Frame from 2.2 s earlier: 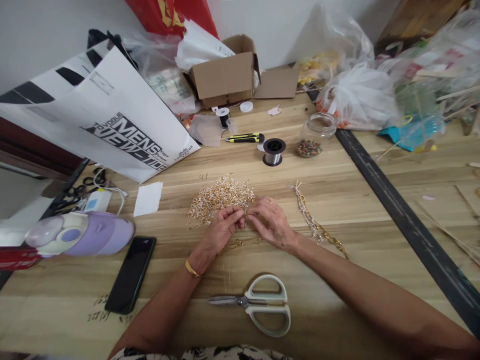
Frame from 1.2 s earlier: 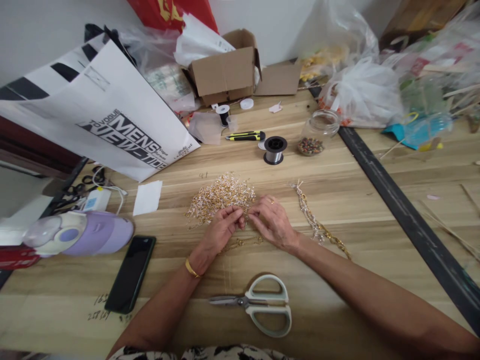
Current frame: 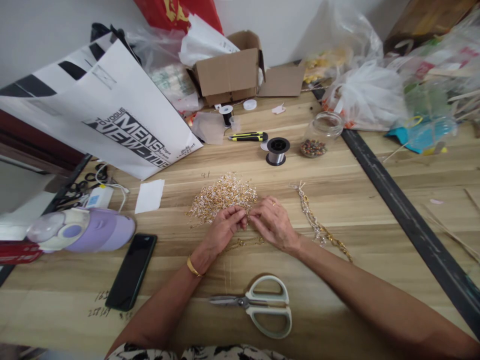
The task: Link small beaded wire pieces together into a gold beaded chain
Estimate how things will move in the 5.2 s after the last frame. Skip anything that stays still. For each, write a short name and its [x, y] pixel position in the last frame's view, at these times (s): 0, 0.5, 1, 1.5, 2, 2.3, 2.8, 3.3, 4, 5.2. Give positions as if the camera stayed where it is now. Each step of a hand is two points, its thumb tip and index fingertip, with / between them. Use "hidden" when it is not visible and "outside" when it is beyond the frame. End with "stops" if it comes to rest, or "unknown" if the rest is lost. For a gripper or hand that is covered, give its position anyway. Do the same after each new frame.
small beaded wire piece: [248, 213] [248, 213] [248, 213] [249, 214] [261, 193] [265, 192] [264, 193] [256, 204] [251, 210] [251, 210]
left hand: [248, 213]/[246, 218] [248, 214]/[247, 219] [247, 213]/[246, 217] [246, 212]/[245, 216] [256, 220]/[261, 221] [264, 224]/[264, 228] [264, 221]/[265, 227] [247, 207]/[245, 211] stops
right hand: [252, 218]/[250, 219] [252, 218]/[250, 219] [250, 218]/[249, 219] [253, 214]/[249, 216] [268, 195]/[264, 196] [268, 193]/[266, 194] [268, 195]/[265, 197] [261, 206]/[258, 209] [256, 213]/[254, 215] [256, 213]/[254, 215]

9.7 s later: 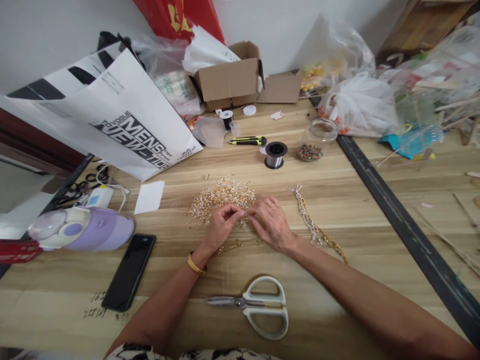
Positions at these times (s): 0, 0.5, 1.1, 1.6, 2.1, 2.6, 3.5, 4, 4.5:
left hand: [246, 212]/[243, 218] [242, 209]/[238, 215] [244, 211]/[240, 216] [244, 213]/[244, 218] [245, 214]/[244, 219] [245, 214]/[244, 219] [245, 215]/[244, 219] [245, 214]/[244, 219] [235, 226]/[237, 231]
right hand: [251, 217]/[247, 215] [239, 244]/[241, 244] [243, 239]/[243, 240] [250, 221]/[242, 213] [249, 218]/[246, 216] [248, 218]/[247, 217] [248, 220]/[246, 219] [249, 218]/[246, 219] [251, 216]/[248, 219]

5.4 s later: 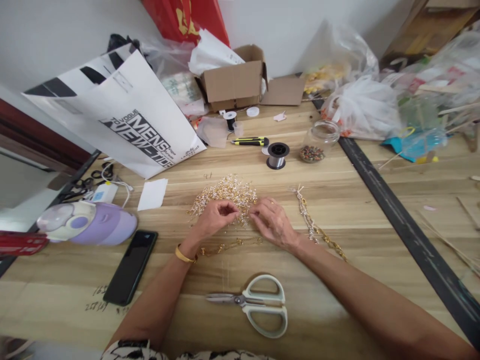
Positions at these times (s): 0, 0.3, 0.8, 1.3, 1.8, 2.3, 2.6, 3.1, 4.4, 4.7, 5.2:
left hand: [241, 215]/[239, 216] [244, 214]/[241, 213] [246, 216]/[243, 213] [245, 214]/[242, 207] [244, 213]/[243, 207] [246, 214]/[244, 208] [245, 214]/[244, 208] [246, 215]/[243, 208] [246, 213]/[246, 210] stops

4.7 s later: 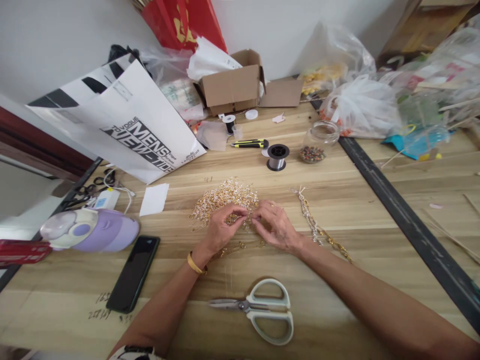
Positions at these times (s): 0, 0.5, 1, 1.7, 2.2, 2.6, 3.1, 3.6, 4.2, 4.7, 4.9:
left hand: [247, 217]/[248, 215] [248, 218]/[248, 217] [249, 218]/[250, 218] [247, 218]/[250, 219] [246, 217]/[247, 213] [246, 217]/[247, 214] [245, 217]/[246, 215] [233, 212]/[238, 209] [227, 232]/[226, 236] [228, 231]/[226, 235] [229, 234]/[225, 239]
right hand: [254, 220]/[254, 223] [254, 220]/[253, 222] [254, 219]/[253, 222] [253, 220]/[251, 221] [253, 221]/[252, 220] [251, 224]/[248, 214] [251, 220]/[248, 220] stops

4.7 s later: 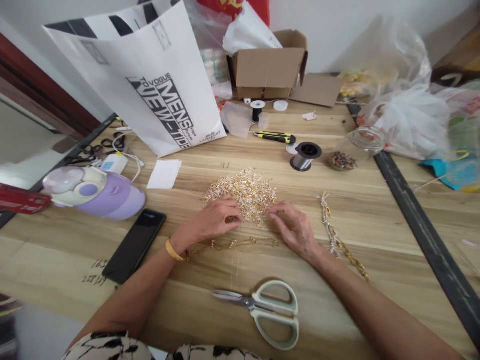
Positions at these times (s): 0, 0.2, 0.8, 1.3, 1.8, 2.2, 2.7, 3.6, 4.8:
left hand: [243, 222]/[239, 226] [242, 226]/[237, 230] [243, 213]/[246, 213] [245, 209]/[247, 209] [249, 216]/[248, 219] [251, 220]/[250, 223] [251, 215]/[250, 217] [251, 214]/[248, 219] [256, 212]/[252, 216]

